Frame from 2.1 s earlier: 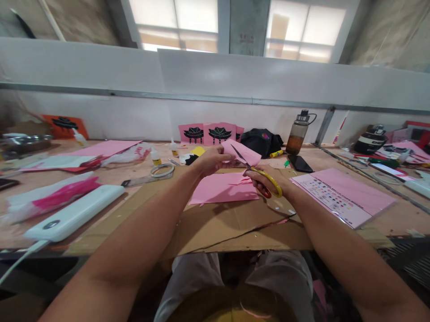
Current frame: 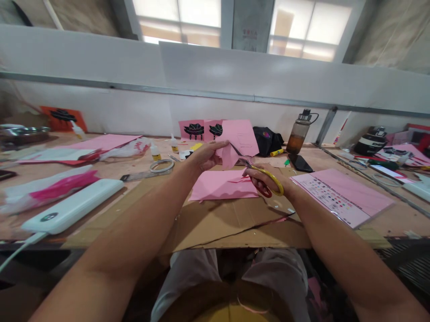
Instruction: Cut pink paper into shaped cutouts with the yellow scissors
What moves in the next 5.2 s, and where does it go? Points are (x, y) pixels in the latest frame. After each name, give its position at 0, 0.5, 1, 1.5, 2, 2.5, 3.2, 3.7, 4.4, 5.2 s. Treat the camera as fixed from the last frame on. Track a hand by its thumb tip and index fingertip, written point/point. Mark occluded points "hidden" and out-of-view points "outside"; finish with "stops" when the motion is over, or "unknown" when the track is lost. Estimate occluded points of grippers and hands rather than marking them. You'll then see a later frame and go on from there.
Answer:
left hand: (230, 144)/(228, 144) (234, 147)/(231, 143) (239, 149)/(236, 144) (240, 148)/(237, 142) (240, 148)/(237, 142) (240, 148)/(236, 143) (240, 148)/(235, 146) (242, 149)/(237, 146) (242, 150)/(237, 146) (235, 142)/(232, 139)
right hand: (240, 171)/(254, 181) (246, 166)/(248, 175) (248, 162)/(251, 176) (248, 158)/(255, 177) (247, 158)/(254, 177) (248, 159)/(254, 173) (247, 158)/(254, 174) (249, 158)/(256, 176) (247, 158)/(255, 173) (246, 162)/(254, 175)

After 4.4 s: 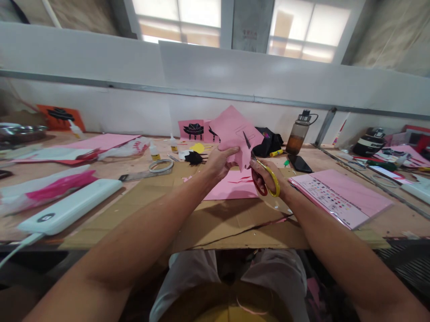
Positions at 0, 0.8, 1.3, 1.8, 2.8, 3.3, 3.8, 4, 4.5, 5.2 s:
left hand: (242, 150)/(237, 147) (235, 142)/(232, 140) (236, 145)/(232, 143) (236, 144)/(232, 142) (237, 144)/(231, 142) (238, 146)/(232, 145) (236, 143)/(232, 142) (237, 143)/(232, 142) (239, 145)/(236, 145) (236, 143)/(234, 143)
right hand: (247, 159)/(255, 173) (246, 162)/(254, 175) (246, 162)/(255, 179) stops

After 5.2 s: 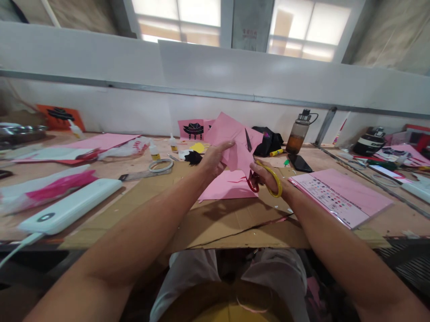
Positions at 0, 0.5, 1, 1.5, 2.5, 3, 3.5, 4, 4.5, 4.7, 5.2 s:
yellow-handled scissors: (258, 166) (259, 167) (260, 167) (261, 167) (270, 167) stops
pink paper sheet: (234, 140) (233, 141) (239, 144) (239, 144) (248, 146) stops
left hand: (236, 143)/(234, 142) (234, 142)/(232, 140) (241, 145)/(238, 144) (229, 134)/(226, 135) (242, 147)/(241, 143) (243, 149)/(245, 145) (243, 149)/(246, 145) (244, 150)/(246, 149) stops

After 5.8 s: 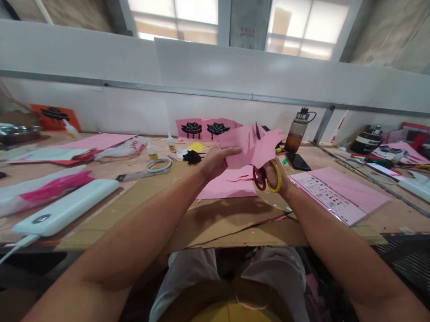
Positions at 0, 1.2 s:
left hand: (244, 150)/(245, 149) (237, 148)/(230, 148)

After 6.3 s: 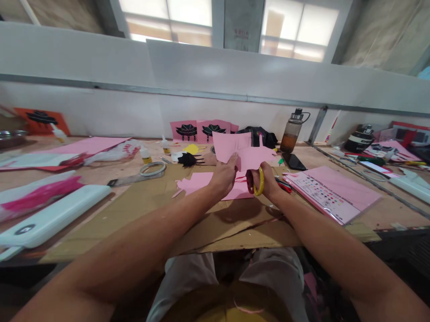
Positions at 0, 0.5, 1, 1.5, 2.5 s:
yellow-handled scissors: hidden hidden hidden (274, 151) (259, 160)
pink paper sheet: hidden hidden (242, 160) (246, 163) (223, 139)

